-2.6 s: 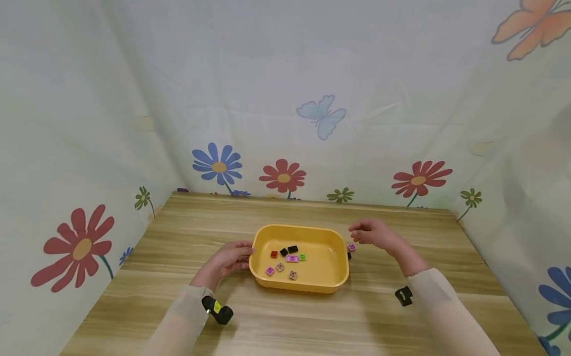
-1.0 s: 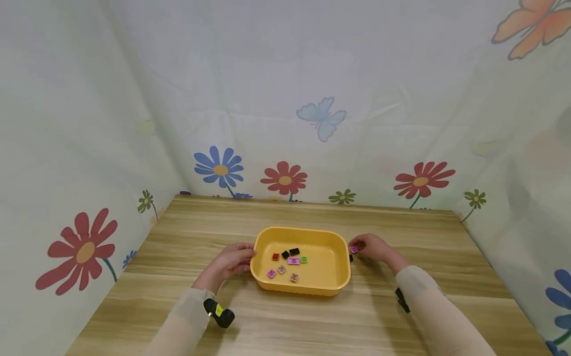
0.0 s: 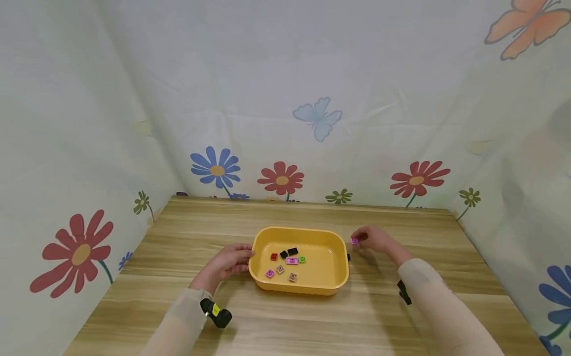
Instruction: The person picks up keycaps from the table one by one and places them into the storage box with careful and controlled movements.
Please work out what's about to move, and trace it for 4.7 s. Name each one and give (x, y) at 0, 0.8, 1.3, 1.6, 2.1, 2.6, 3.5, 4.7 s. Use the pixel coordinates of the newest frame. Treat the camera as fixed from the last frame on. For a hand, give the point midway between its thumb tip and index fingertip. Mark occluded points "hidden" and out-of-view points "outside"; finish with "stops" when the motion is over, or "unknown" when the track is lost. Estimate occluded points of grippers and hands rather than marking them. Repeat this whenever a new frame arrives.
pink square keycap: (355, 241) (334, 221) (316, 227) (306, 232) (289, 242) (279, 246) (269, 251) (265, 256)
right hand: (347, 240) (327, 221) (310, 226) (301, 232) (285, 242) (274, 245) (264, 251) (260, 256)

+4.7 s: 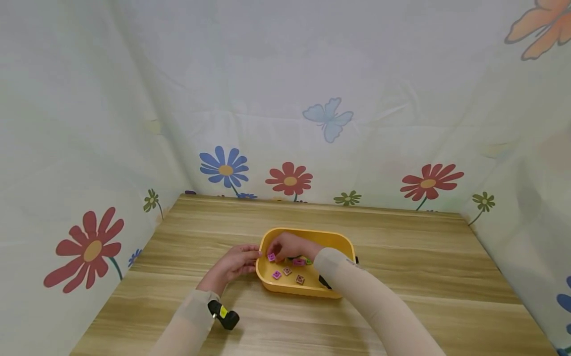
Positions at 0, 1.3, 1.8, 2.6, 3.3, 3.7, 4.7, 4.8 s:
right hand: (267, 256) (268, 256) (270, 252) (292, 237) (317, 232) (337, 237) (350, 256) (350, 257)

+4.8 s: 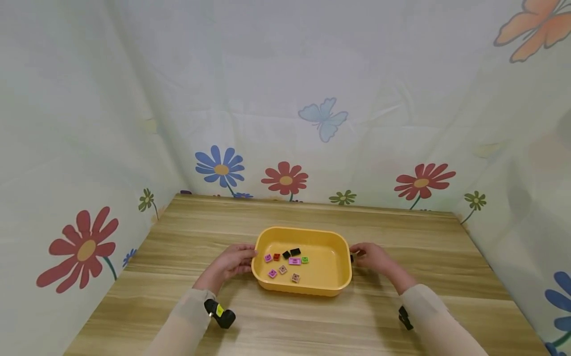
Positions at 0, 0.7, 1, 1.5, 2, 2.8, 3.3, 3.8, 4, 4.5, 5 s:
black square keycap: (352, 258) (353, 256) (353, 256) (353, 256) (362, 248) (358, 227) (337, 220) (312, 217) (302, 219) (281, 228) (271, 235)
right hand: (345, 256) (343, 257) (343, 257) (345, 256) (355, 247) (350, 227) (331, 220) (306, 217) (296, 218) (276, 227) (267, 233)

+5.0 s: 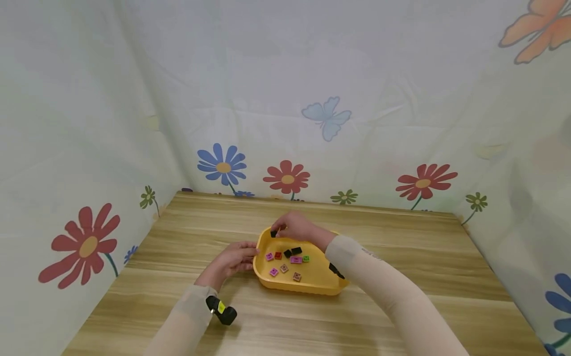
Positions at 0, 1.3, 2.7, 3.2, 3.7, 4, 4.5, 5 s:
black square keycap: (273, 233) (275, 246) stops
right hand: (269, 231) (269, 244) (268, 247) (269, 247) (268, 245) (271, 244) (285, 239) (319, 244)

